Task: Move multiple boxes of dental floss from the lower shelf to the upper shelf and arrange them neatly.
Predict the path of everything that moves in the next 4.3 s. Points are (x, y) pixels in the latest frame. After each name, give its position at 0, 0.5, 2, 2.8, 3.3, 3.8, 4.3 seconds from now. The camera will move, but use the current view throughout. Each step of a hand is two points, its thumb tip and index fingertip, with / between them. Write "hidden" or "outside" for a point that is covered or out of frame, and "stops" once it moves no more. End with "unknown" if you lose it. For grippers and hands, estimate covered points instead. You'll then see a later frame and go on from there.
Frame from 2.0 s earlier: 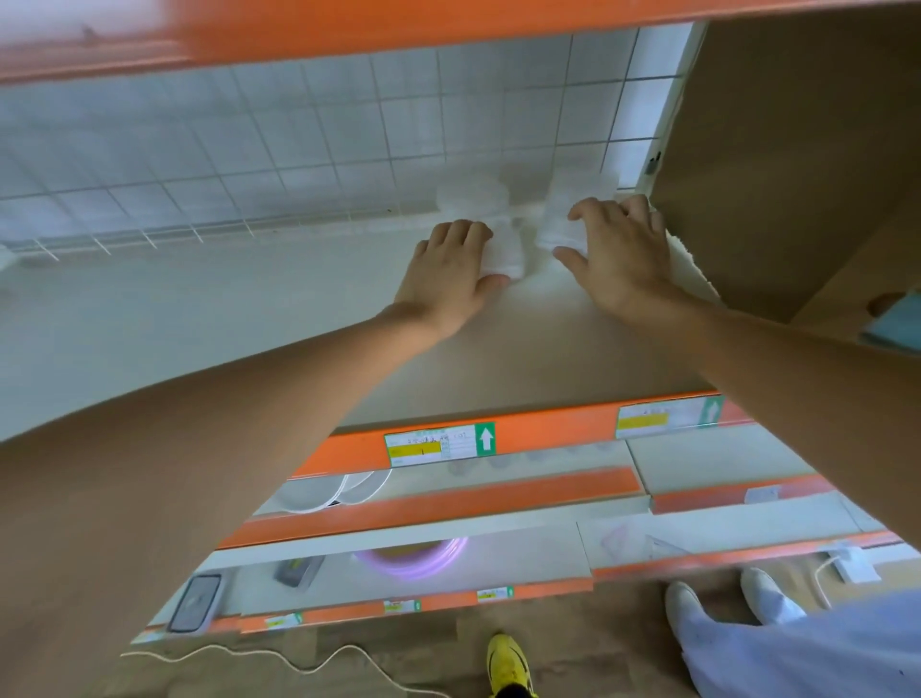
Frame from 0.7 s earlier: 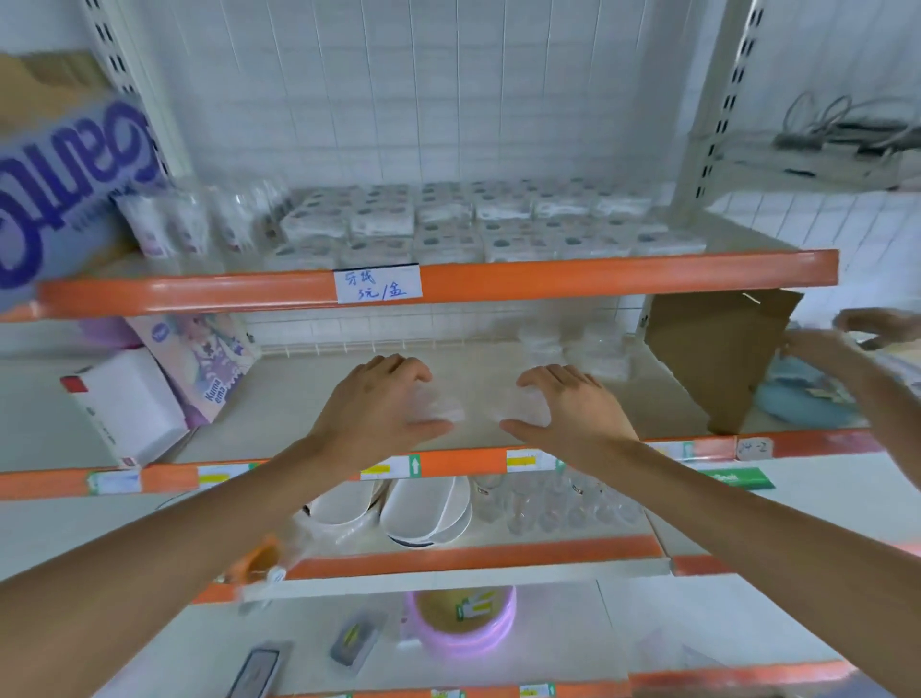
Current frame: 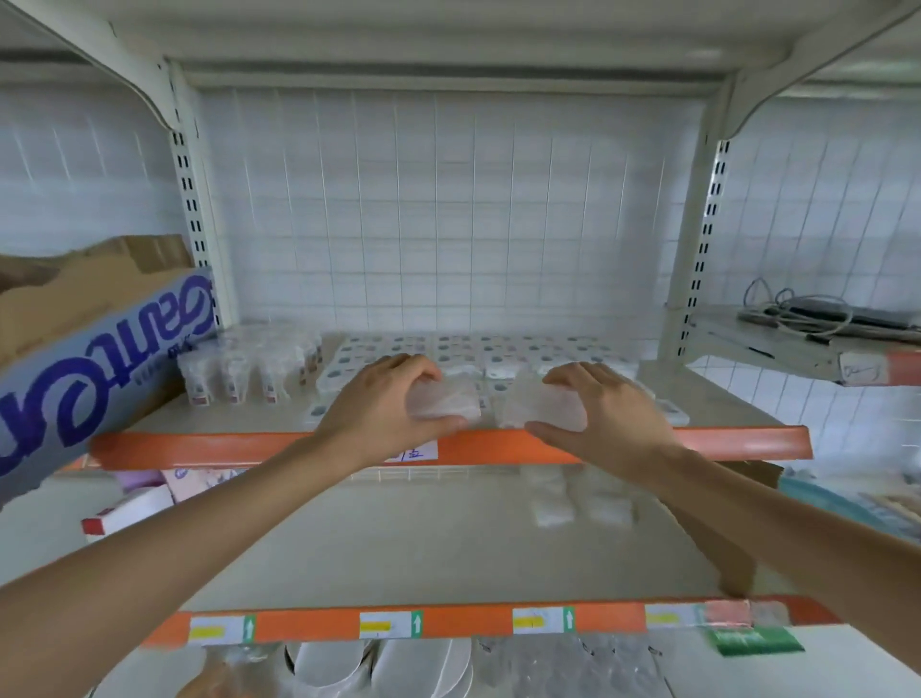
clear dental floss box: (445, 399) (466, 342) (459, 351) (461, 330) (467, 337) (468, 340) (461, 359)
clear dental floss box: (543, 404) (534, 315) hidden hidden hidden (494, 313) (494, 313)
left hand: (464, 421)/(442, 380) (484, 359)/(466, 328) (432, 317)/(438, 329) (440, 316)/(440, 312) (452, 342)/(447, 305) (457, 338)/(458, 325) (445, 332)/(456, 340)
right hand: (529, 424)/(547, 379) (516, 339)/(525, 310) (474, 343)/(475, 330) (479, 349)/(474, 323) (481, 331)/(484, 313) (472, 348)/(476, 327) (464, 381)/(447, 331)

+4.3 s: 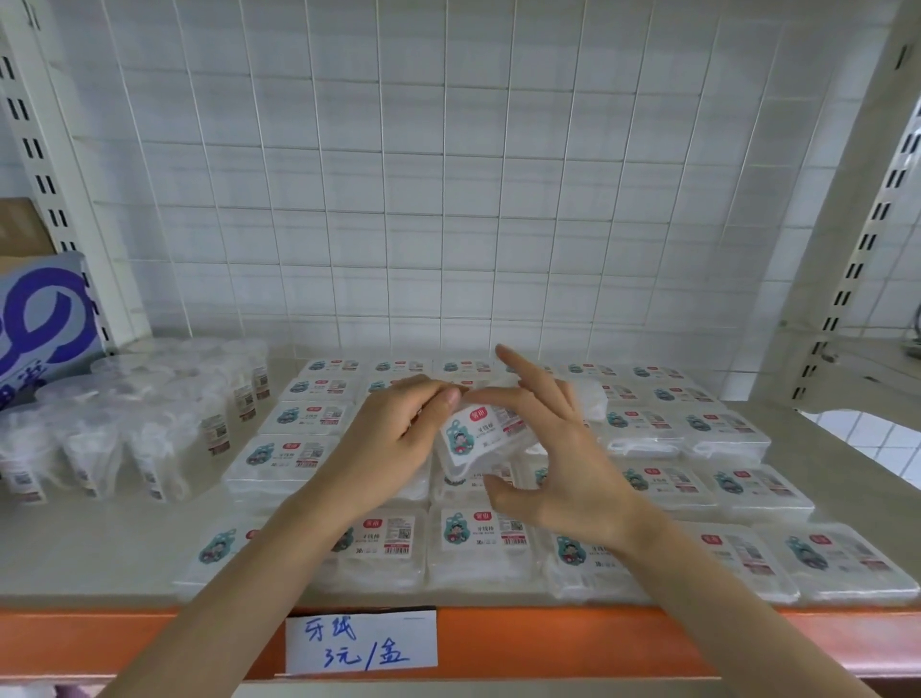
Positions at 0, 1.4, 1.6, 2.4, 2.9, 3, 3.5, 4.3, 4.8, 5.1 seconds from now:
clear dental floss box: (482, 436) (482, 467) stops
clear dental floss box: (578, 400) (578, 400) (578, 400) (564, 395) (560, 386) (557, 382) (545, 384) (556, 368) (583, 416) (593, 454)
left hand: (456, 393)/(473, 400) (408, 494)/(388, 468) (471, 454)/(444, 407) (523, 378)/(516, 359) (502, 346)/(510, 375) (492, 339)/(501, 382) (504, 397)/(507, 349) (520, 380)/(514, 357) (516, 407)/(510, 370) (520, 504)/(518, 440)
right hand: (488, 482)/(460, 395) (527, 423)/(527, 381) (566, 400)/(586, 354) (549, 411)/(578, 344) (579, 378)/(571, 353) (578, 383)/(572, 350) (590, 372)/(581, 331) (557, 378)/(564, 347) (565, 448)/(571, 388) (585, 489)/(584, 428)

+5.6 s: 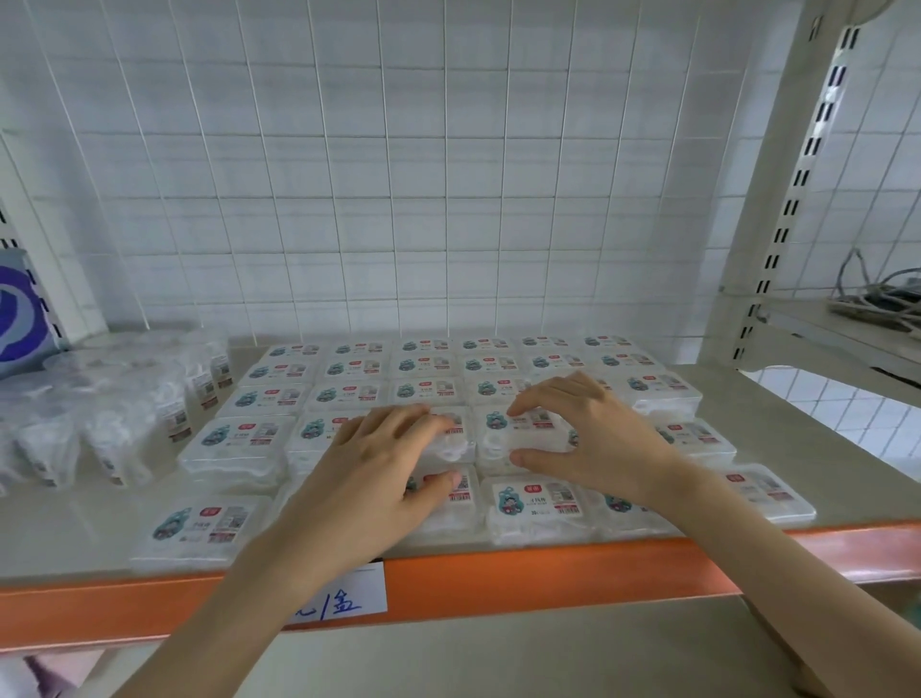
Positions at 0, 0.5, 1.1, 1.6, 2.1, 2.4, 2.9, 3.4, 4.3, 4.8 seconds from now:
clear dental floss box: hidden hidden hidden (561, 552) (561, 552) (561, 552) (534, 601) (480, 669) (527, 627) (564, 386)
clear dental floss box: hidden hidden hidden (639, 577) (639, 577) (639, 577) (634, 598) outside (760, 693) (673, 378)
left hand: (463, 475)/(461, 418) (480, 464)/(454, 409) outside/(410, 635) outside (581, 642)/(557, 582) (581, 581)/(566, 539) (539, 638)/(529, 606) outside/(474, 669) outside/(534, 643) (611, 431)/(583, 382)
right hand: (511, 453)/(507, 412) (523, 459)/(518, 417) outside/(581, 646) outside (611, 605)/(633, 550) (619, 585)/(625, 545) (613, 599)/(630, 576) outside/(597, 668) (663, 663)/(688, 545) (623, 387)/(642, 332)

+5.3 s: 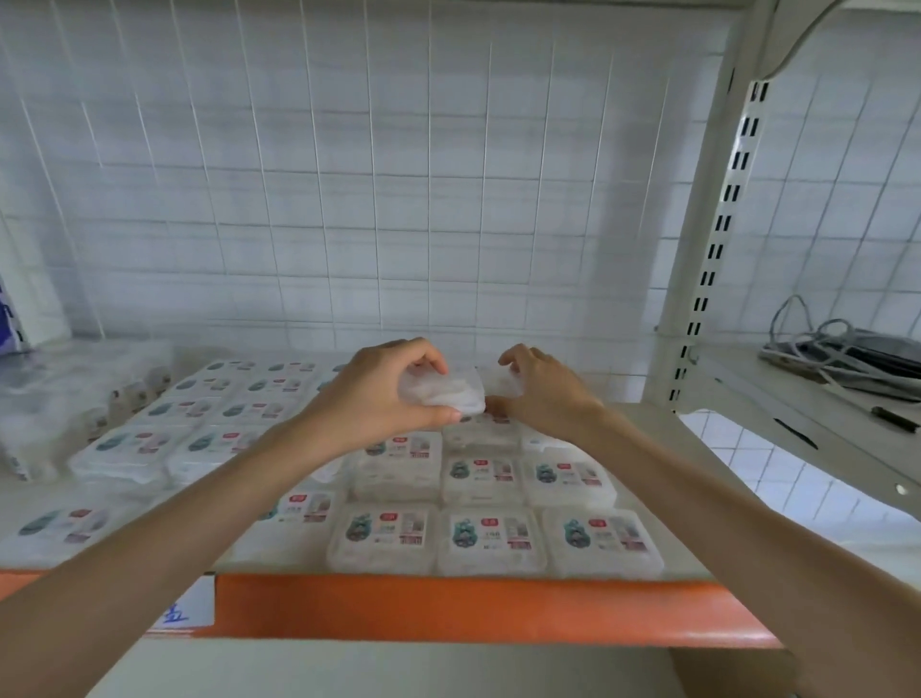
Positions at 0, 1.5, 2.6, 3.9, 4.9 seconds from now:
clear dental floss box: (443, 389) (416, 384) (426, 381) (488, 448) (477, 467)
left hand: (463, 415)/(449, 373) (386, 368)/(395, 368) (392, 370)/(396, 344) (399, 463)/(404, 437) (401, 465)/(406, 440)
right hand: (479, 402)/(502, 360) (441, 406)/(431, 364) (421, 402)/(448, 365) (470, 479)/(483, 427) (506, 404)/(523, 373)

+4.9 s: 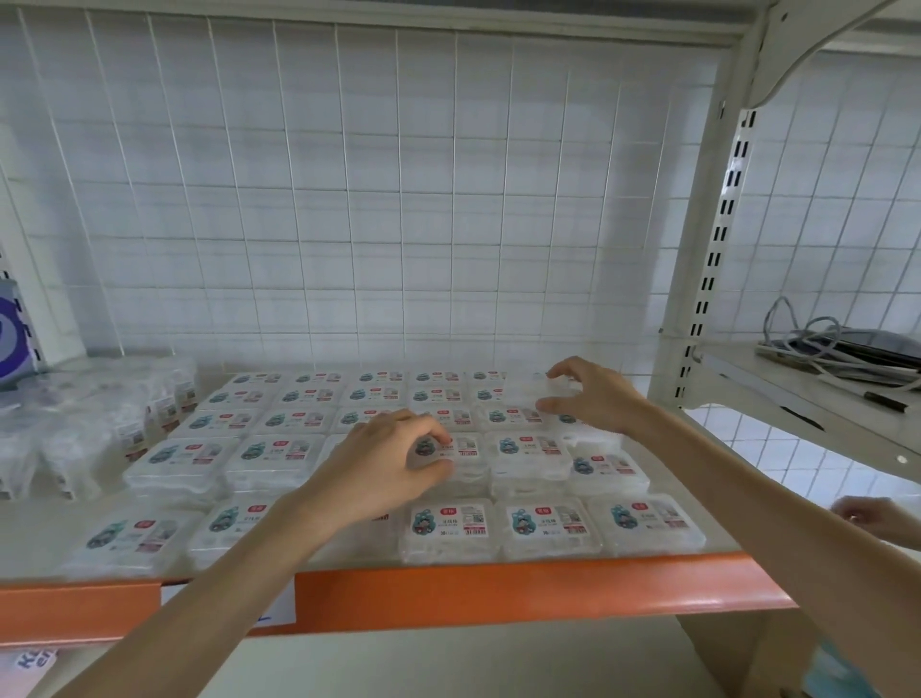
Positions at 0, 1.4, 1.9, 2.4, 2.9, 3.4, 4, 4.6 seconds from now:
clear dental floss box: (538, 389) (466, 388) (459, 404) (490, 419) (504, 422) (552, 411) (615, 448) (620, 456)
left hand: (455, 462)/(453, 439) (404, 349)/(424, 383) (434, 392)/(439, 365) (450, 391)/(457, 382) (467, 418)/(485, 406) (492, 426)/(489, 394) (531, 490)/(522, 436) (537, 493)/(522, 434)
right hand: (536, 404)/(547, 374) (508, 405)/(506, 371) (516, 403)/(500, 386) (498, 393)/(493, 374) (514, 425)/(527, 378) (555, 430)/(568, 386) (619, 472)/(630, 434) (615, 470)/(610, 438)

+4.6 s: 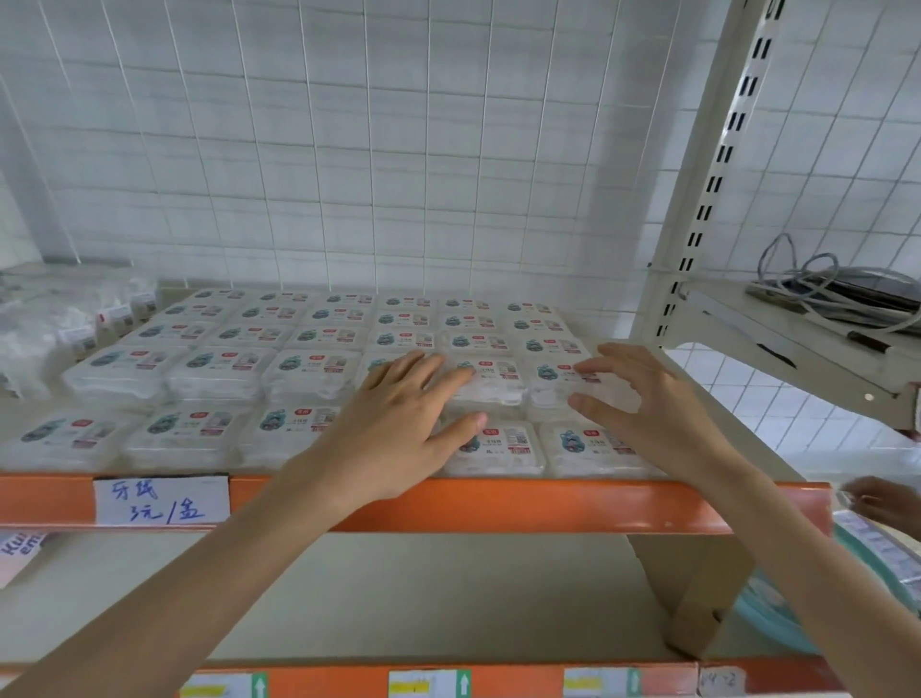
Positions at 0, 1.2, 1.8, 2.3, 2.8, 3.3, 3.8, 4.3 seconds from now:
clear dental floss box: (578, 384) (562, 410) stops
clear dental floss box: hidden (475, 468) (475, 468) (475, 468) (482, 476) (481, 482) (468, 512) (415, 592)
clear dental floss box: hidden (544, 487) (544, 487) (544, 487) (537, 490) (528, 496) (509, 523) (472, 607)
left hand: (483, 413)/(478, 357) outside/(367, 634) (452, 604)/(441, 546) (468, 500)/(454, 459) (469, 493)/(472, 467) (476, 496)/(474, 464) (461, 523)/(464, 486) (415, 628)/(415, 568)
right hand: (573, 398)/(573, 367) (469, 686)/(479, 615) (492, 589)/(506, 537) (524, 508)/(543, 470) (543, 501)/(541, 470) (532, 504)/(532, 477) (518, 523)/(519, 500) (482, 604)/(490, 579)

